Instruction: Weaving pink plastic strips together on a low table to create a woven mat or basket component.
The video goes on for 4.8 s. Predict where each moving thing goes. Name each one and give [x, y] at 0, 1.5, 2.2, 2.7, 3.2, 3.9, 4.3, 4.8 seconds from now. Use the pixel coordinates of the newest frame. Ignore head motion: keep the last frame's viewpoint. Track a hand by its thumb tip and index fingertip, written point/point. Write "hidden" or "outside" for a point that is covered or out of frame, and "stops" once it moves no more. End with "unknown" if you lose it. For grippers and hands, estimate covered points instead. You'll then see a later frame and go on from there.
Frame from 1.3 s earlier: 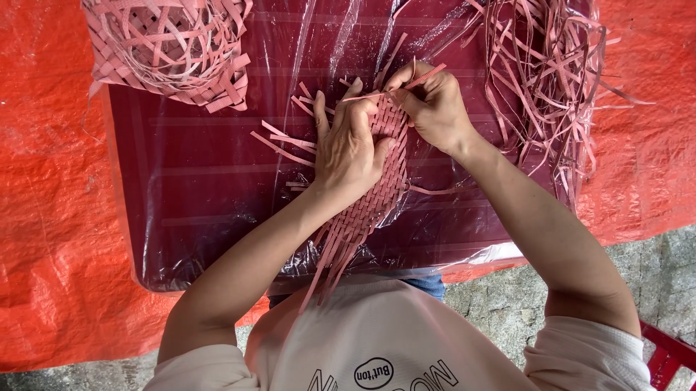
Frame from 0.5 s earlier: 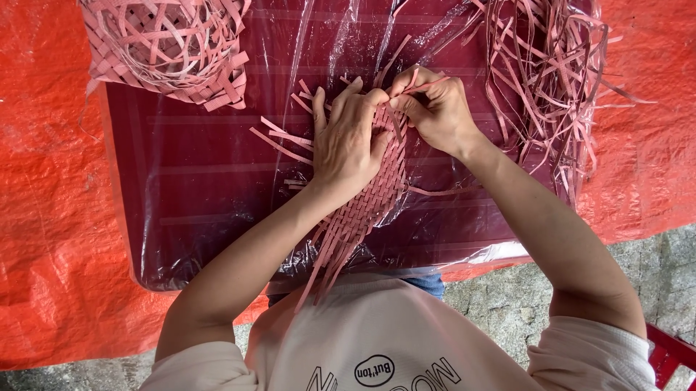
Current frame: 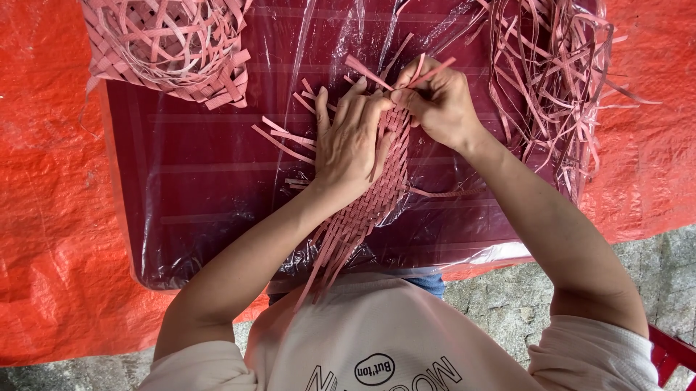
left hand: [392, 127]/[387, 105] [391, 132]/[373, 101] [375, 129]/[374, 106] [359, 124]/[372, 104] [361, 115]/[374, 100] [355, 127]/[378, 104] stops
right hand: [394, 93]/[397, 94] [380, 96]/[387, 93] [385, 95]/[382, 85] [378, 95]/[383, 85] [382, 101]/[390, 89] [386, 95]/[394, 78] [390, 92]/[403, 77] [394, 89]/[417, 96]

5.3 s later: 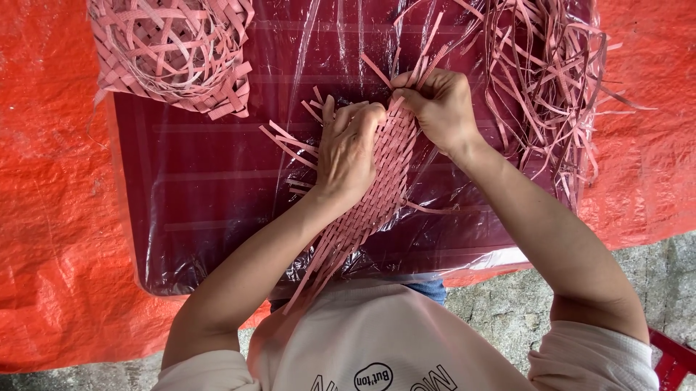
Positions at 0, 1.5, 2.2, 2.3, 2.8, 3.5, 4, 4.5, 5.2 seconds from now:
right hand: [395, 89]/[392, 89] [422, 115]/[411, 104] [413, 114]/[411, 114] [412, 119]/[420, 114] [384, 163]/[386, 123] [384, 161]/[381, 124] [383, 165]/[382, 125] [427, 126]/[401, 89] [432, 132]/[406, 113]

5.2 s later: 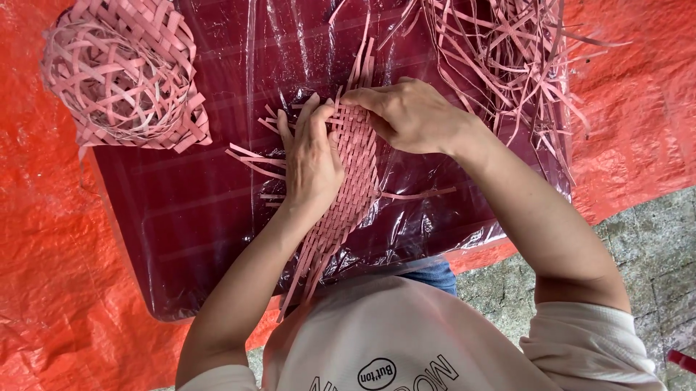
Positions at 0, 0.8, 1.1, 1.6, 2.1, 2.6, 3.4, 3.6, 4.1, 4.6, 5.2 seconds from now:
flat pink woven panel with loose strip ends: [346, 182] [337, 187] [331, 184] [331, 183] [335, 184] [335, 184] [334, 187] [335, 186] [336, 186] [339, 187] [342, 182]
left hand: [330, 135]/[333, 113] [312, 143]/[320, 110] [311, 138]/[321, 106] [318, 134]/[327, 104] [290, 243]/[286, 229] [284, 233]/[290, 238] [317, 270]/[289, 251] [309, 267]/[291, 252] [310, 258]/[291, 255] [314, 216]/[297, 201] [369, 244]/[340, 186]
right hand: [376, 122]/[347, 109] [327, 161]/[326, 115] [311, 163]/[319, 118] [312, 171]/[321, 117] [314, 168]/[322, 116] [313, 166]/[319, 115] [315, 164]/[321, 115] [315, 164]/[323, 115] [315, 164]/[323, 115] [324, 153]/[323, 114] [381, 103]/[335, 110]

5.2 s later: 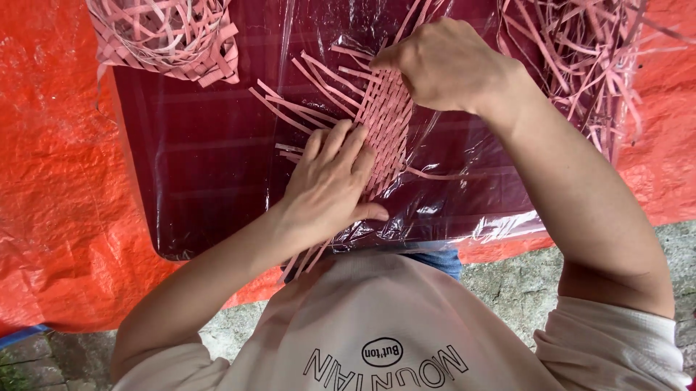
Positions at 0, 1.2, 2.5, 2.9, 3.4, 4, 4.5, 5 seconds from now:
left hand: [388, 219]/[368, 152] [378, 177]/[380, 69] [377, 181]/[380, 67] [379, 178]/[382, 66] [377, 178]/[388, 72] [379, 181]/[380, 62] [380, 182]/[372, 66] [388, 178]/[371, 48]
right hand: [431, 67]/[377, 67] [442, 68]/[440, 66] [403, 72]/[405, 42] [401, 71]/[411, 30] [404, 59]/[406, 35] [386, 60]/[396, 30] [377, 51]/[384, 24] [384, 51]/[391, 27]

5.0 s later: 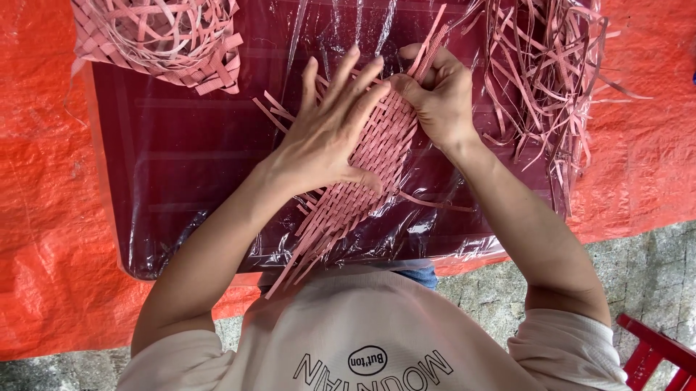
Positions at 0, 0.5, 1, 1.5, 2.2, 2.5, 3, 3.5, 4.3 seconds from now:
flat pink woven panel with loose strip ends: [365, 166] [400, 144] [366, 141] [372, 130] [372, 128] [359, 130] [366, 135] [409, 68] outside
left hand: [390, 198]/[385, 75] [272, 174]/[273, 140] [360, 160]/[370, 188] [365, 143]/[380, 148] [361, 161]/[340, 130] [413, 223]/[418, 234] [433, 135]/[470, 103] [507, 117]/[551, 83] [683, 99]/outside
right hand: [393, 78]/[402, 58] [494, 44]/[523, 24] [491, 80]/[515, 72] [495, 93]/[509, 98] [492, 81]/[504, 89] [477, 77]/[488, 83] [469, 101]/[481, 102] [568, 186]/[613, 78] unknown

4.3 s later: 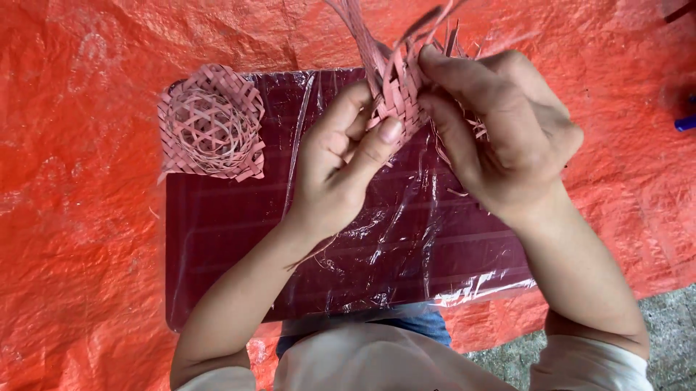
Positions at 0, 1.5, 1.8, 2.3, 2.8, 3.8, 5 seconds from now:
flat pink woven panel with loose strip ends: [399, 100] [357, 157] [358, 161] [359, 162] [356, 169] [353, 171] [347, 145]
left hand: [397, 131]/[404, 93] [374, 116]/[382, 112] [376, 119]/[387, 116] [379, 116]/[388, 108] [379, 126]/[388, 117] [376, 129]/[389, 115] [351, 78]/[355, 79]
right hand: [422, 88]/[443, 56] [370, 120]/[385, 110] [374, 118]/[381, 115] [397, 122]/[378, 106] [395, 137]/[376, 128] [381, 136]/[388, 119] [363, 75]/[366, 27]

